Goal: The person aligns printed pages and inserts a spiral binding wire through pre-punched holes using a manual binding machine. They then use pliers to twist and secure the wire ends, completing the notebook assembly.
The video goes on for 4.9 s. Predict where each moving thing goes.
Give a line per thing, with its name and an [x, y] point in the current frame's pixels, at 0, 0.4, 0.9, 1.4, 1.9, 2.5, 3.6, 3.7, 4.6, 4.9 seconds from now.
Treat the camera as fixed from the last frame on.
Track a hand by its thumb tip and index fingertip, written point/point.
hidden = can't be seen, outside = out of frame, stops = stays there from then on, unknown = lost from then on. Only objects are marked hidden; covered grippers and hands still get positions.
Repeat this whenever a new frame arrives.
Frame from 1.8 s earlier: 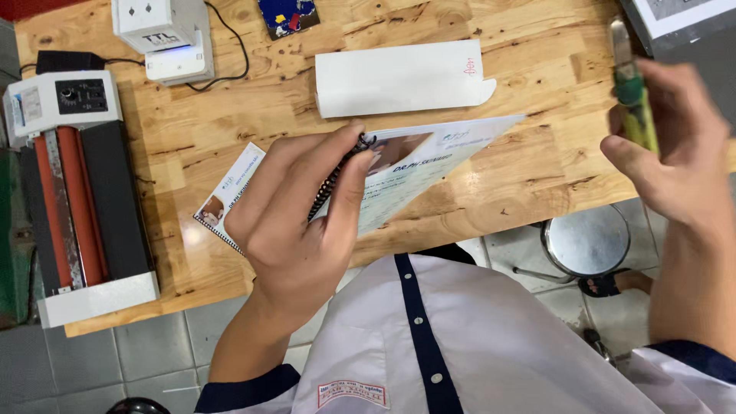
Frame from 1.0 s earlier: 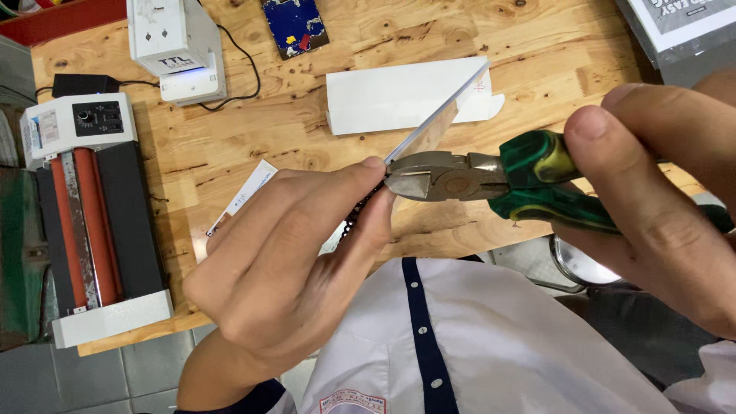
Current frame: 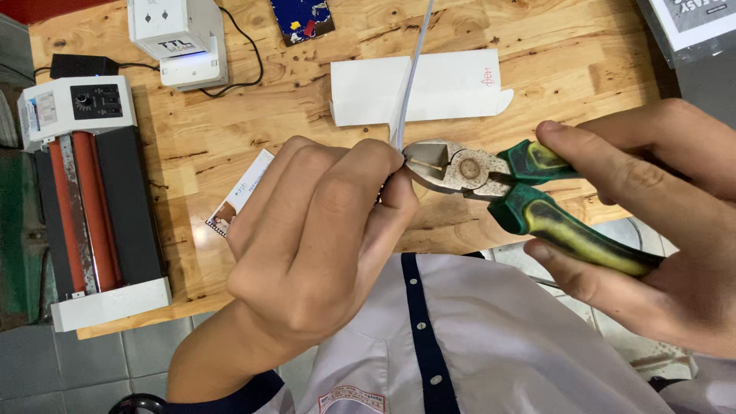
green and yellow cutting pliers: [524, 190] [532, 181] [518, 172] [480, 146] [492, 166] [534, 108] [521, 119] [505, 120] [444, 125] [440, 237]
spiral-bound price list booklet: [403, 115] [397, 106] [382, 89] [377, 123] [391, 130] [489, 153] [502, 173] [491, 175] [392, 164] [379, 161]
left hand: [382, 154]/[377, 148] [352, 158]/[372, 132] [358, 134]/[371, 111] [365, 101]/[370, 81] [399, 110]/[395, 93] [479, 162]/[467, 134] [463, 163]/[449, 142] [453, 159]/[439, 138] [358, 156]/[367, 154] [331, 159]/[342, 151]
right hand: [538, 246]/[549, 128] [544, 253]/[533, 138] [552, 236]/[508, 157] [520, 198]/[498, 203] [529, 205]/[506, 205] [507, 139]/[546, 82] [512, 147]/[552, 83] [495, 150]/[540, 94] [431, 143]/[445, 117] [447, 244]/[444, 217]

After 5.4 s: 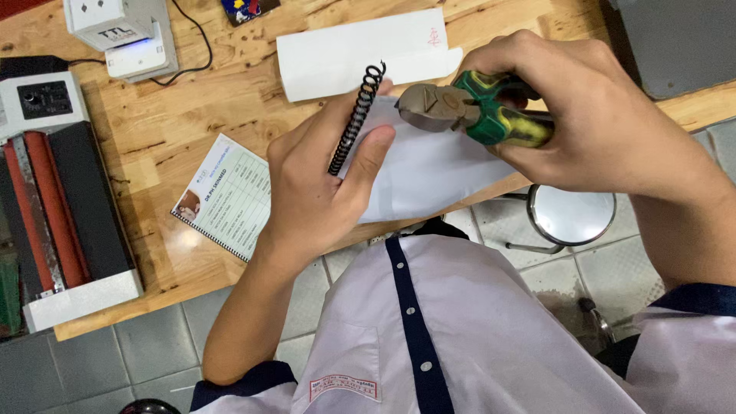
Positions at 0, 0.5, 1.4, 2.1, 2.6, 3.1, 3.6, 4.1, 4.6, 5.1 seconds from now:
green and yellow cutting pliers: [483, 109] [616, 112] [615, 138] [606, 164] [622, 126] [543, 136] [593, 117] [619, 111] [614, 147] [592, 145]
spiral-bound price list booklet: [420, 167] [467, 174] [471, 189] [493, 227] [498, 218] [427, 172] [418, 162] [449, 181] [468, 206] [467, 212]
left hand: [393, 132]/[371, 81] [425, 129]/[408, 82] [445, 169]/[419, 131] [450, 198]/[426, 165] [453, 196]/[436, 149] [439, 175]/[405, 140] [430, 165]/[389, 138] [439, 186]/[388, 161] [444, 205]/[397, 179] [447, 215]/[408, 186]
right hand: [492, 130]/[480, 72] [583, 150]/[661, 3] [621, 116]/[681, 54] [630, 145]/[684, 136] [636, 140]/[680, 37] [534, 154]/[518, 86] [631, 97]/[611, 14] [628, 115]/[612, 26] [632, 41]/[643, 52] [595, 80]/[609, 43]

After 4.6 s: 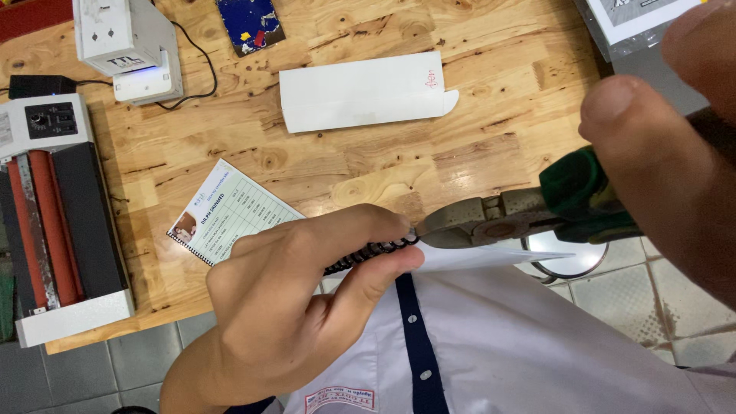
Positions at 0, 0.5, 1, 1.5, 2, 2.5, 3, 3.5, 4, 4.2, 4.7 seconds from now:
green and yellow cutting pliers: [581, 198] [559, 197] [629, 106] [563, 180] [547, 168] [523, 98] [476, 99] [446, 108] [473, 121] [454, 132] [419, 140]
spiral-bound price list booklet: [437, 255] [431, 268] [415, 263] [378, 224] [397, 204] [395, 90] [400, 86] [405, 148] [438, 112] [437, 114] [329, 185]
left hand: [417, 251]/[372, 229] [419, 261]/[382, 236] [407, 243]/[378, 215] [403, 216]/[356, 202] [403, 192]/[375, 173] [379, 96]/[379, 73] [383, 70]/[372, 55] [382, 79]/[369, 62] [405, 143]/[389, 130] [405, 156]/[384, 145] [351, 172]/[331, 164]
right hand: [593, 108]/[606, 114] [559, 141]/[573, 108] [559, 165]/[571, 114] [569, 168]/[577, 117] [559, 176]/[560, 123] [514, 140]/[527, 71] [458, 152]/[486, 117] [433, 142]/[491, 159] [444, 144]/[456, 131] [433, 143]/[442, 133] [398, 162]/[400, 152]

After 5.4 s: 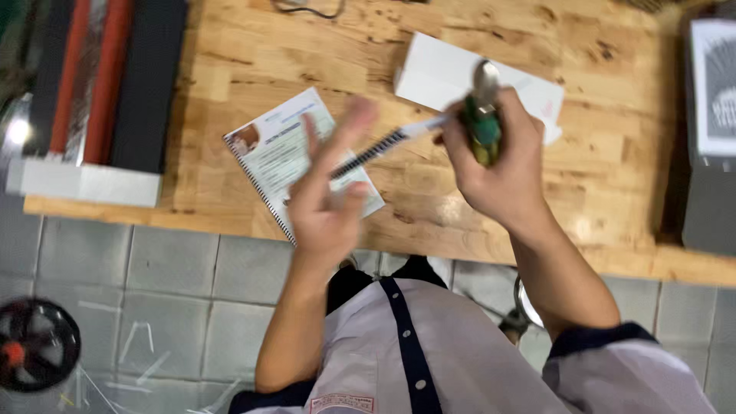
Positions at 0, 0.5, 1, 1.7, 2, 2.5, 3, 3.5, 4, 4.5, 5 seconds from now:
green and yellow cutting pliers: [484, 117] [476, 134] [689, 131] [664, 205] [688, 212] [628, 161] [718, 220] outside outside outside outside
spiral-bound price list booklet: [403, 136] [518, 59] [702, 81] [722, 173] outside outside outside outside hidden hidden hidden
spiral-bound price list booklet: [287, 159] [329, 154] [295, 200] [320, 172] [376, 133] [507, 160] [609, 222] [683, 257] outside outside outside
left hand: [358, 180]/[339, 130] [285, 151]/[239, 137] [259, 182]/[217, 199] [271, 150]/[264, 148] [318, 121]/[314, 127] [493, 127]/[495, 119] [631, 189]/[634, 161] [733, 243]/outside outside outside outside
right hand: [451, 122]/[461, 108] [472, 119]/[490, 109] [685, 111]/[705, 108] [659, 215]/[679, 206] [672, 212]/[685, 216] [600, 158]/[648, 131] [668, 217]/[723, 187] outside outside outside outside

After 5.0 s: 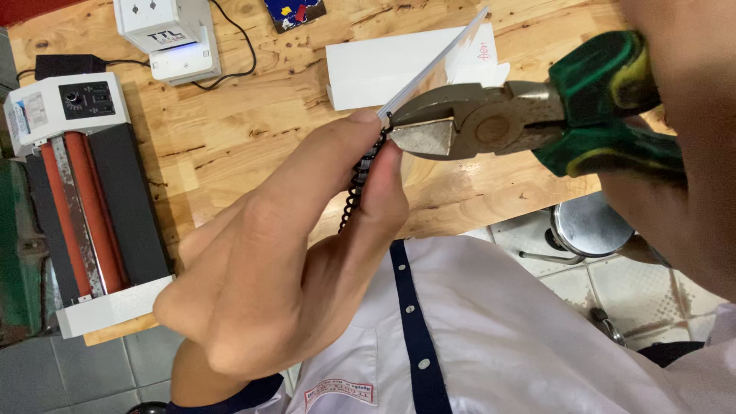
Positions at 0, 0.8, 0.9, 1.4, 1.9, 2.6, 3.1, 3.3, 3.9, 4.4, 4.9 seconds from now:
green and yellow cutting pliers: [587, 109] [573, 81] [545, 86] [447, 94] [434, 87] [471, 189] [498, 213] [502, 235] [584, 215] [534, 171] [490, 178]
spiral-bound price list booklet: [414, 92] [411, 37] [392, 77] [349, 154] [346, 168] [400, 155] [424, 147] [444, 141] [464, 188] [438, 199] [450, 154]
left hand: [391, 134]/[342, 111] [366, 107]/[385, 59] [350, 98]/[369, 46] [324, 77]/[309, 49] [303, 72]/[286, 46] [422, 137]/[395, 112] [440, 148]/[425, 125] [453, 163]/[438, 139] [454, 199]/[434, 158] [446, 177]/[436, 139] [448, 182]/[420, 120]
right hand: [607, 152]/[611, 23] [527, 139]/[557, 36] [504, 145]/[529, 55] [432, 162]/[464, 118] [441, 145]/[482, 125] [447, 136]/[448, 99] [455, 167]/[452, 117] [472, 188]/[458, 147] [510, 202]/[516, 151] [508, 195]/[489, 127] [507, 182]/[479, 124]

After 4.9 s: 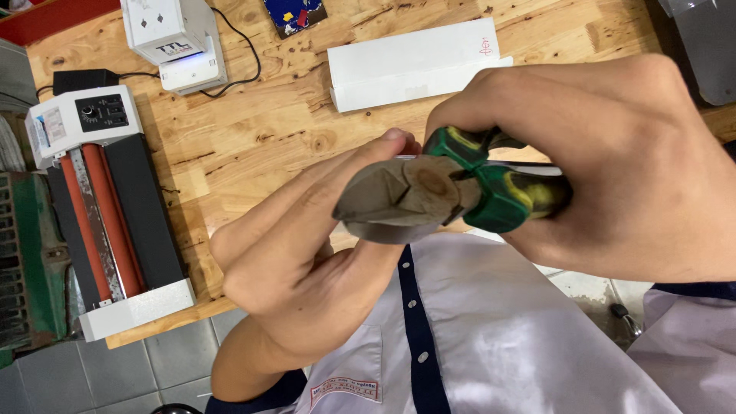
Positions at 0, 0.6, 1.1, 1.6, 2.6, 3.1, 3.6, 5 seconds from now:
green and yellow cutting pliers: [466, 184] [441, 165] [398, 66] [409, 49] [427, 48] [391, 219] [383, 205] [587, 116]
spiral-bound price list booklet: [420, 161] [406, 215] [410, 180] [406, 179] [419, 176] [297, 127] [331, 133] [411, 232]
left hand: [418, 190]/[380, 129] [380, 174]/[366, 140] [363, 163]/[365, 182] [372, 166]/[368, 175] [334, 141]/[336, 161] [174, 123]/[200, 105] [244, 148]/[267, 149] [390, 210]/[350, 177]
right hand: [485, 187]/[449, 129] [458, 173]/[429, 119] [375, 127]/[374, 69] [367, 108]/[359, 82] [429, 114]/[390, 75] [388, 201]/[389, 187] [374, 172]/[369, 168] [611, 150]/[615, 11]

